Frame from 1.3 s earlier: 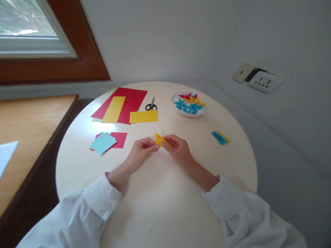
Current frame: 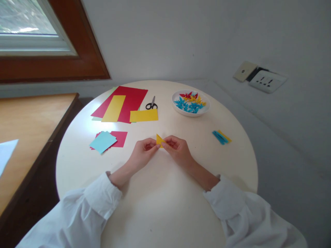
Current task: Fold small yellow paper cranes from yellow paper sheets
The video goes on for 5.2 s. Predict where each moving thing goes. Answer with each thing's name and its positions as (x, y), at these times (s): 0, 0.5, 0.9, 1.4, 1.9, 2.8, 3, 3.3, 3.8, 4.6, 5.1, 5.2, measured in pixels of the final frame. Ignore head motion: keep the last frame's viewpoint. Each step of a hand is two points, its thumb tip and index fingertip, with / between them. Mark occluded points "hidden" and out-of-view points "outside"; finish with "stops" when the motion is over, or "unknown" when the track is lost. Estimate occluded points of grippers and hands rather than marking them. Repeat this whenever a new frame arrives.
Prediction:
small folded yellow paper: (159, 141) (162, 139) (162, 142) (161, 144) (161, 146) (160, 149) (160, 149) (161, 148) (162, 146) (163, 142) stops

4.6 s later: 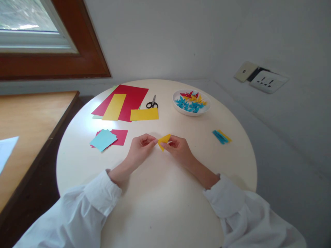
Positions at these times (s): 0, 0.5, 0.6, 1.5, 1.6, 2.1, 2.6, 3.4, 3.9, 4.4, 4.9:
left hand: (160, 140)/(156, 145) (162, 142)/(158, 146) (161, 141)/(156, 147) (158, 138)/(158, 141) (158, 139)/(158, 142) (161, 141)/(158, 145) (159, 139)/(160, 138) (162, 141)/(163, 136) (161, 145)/(163, 137) (162, 146)/(166, 138) (159, 144)/(159, 144)
right hand: (160, 143)/(161, 145) (160, 143)/(162, 147) (161, 142)/(163, 147) (163, 141)/(163, 145) (163, 142)/(163, 145) (165, 139)/(165, 133) (161, 147)/(160, 140) (162, 145)/(162, 138) (165, 144)/(164, 139) stops

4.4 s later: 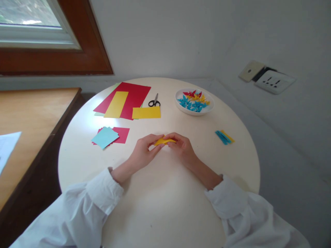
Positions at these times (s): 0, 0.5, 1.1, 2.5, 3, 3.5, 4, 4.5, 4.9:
left hand: (164, 144)/(168, 137) (161, 143)/(162, 142) (161, 143)/(161, 143) (160, 142)/(161, 143) (161, 143)/(161, 142) (161, 144)/(161, 144) (167, 144)/(167, 145) (166, 143)/(166, 148) (166, 144)/(165, 149)

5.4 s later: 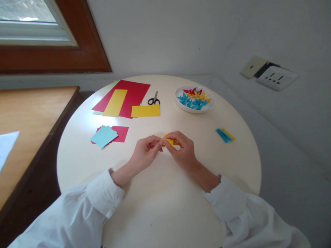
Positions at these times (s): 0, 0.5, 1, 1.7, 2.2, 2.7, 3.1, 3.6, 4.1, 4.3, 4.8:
small folded yellow paper: (168, 140) (165, 139) (164, 139) (163, 138) (161, 138) (158, 139) (157, 139) stops
left hand: (165, 142)/(165, 146) (164, 141)/(163, 146) (165, 141)/(163, 147) (161, 138)/(159, 149) (165, 143)/(158, 137) (156, 143)/(161, 138) (160, 141)/(161, 137) (158, 141)/(160, 140) (158, 143)/(159, 143) (158, 143)/(159, 142) (159, 139)/(157, 141)

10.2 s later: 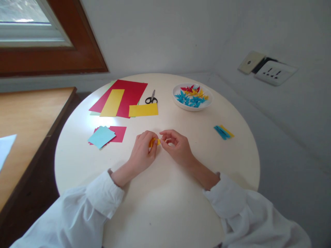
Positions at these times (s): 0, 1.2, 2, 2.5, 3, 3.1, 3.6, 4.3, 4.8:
small folded yellow paper: (155, 141) (159, 137) (160, 134) (161, 135) (160, 135) (160, 135) (160, 135) (160, 137) (159, 138)
left hand: (154, 141)/(157, 143) (155, 142)/(157, 137) (157, 139)/(152, 134) (158, 141)/(155, 134) (158, 139)/(154, 134) (158, 139)/(154, 134) (159, 138)/(154, 134) (156, 143)/(156, 136) (156, 141)/(157, 138)

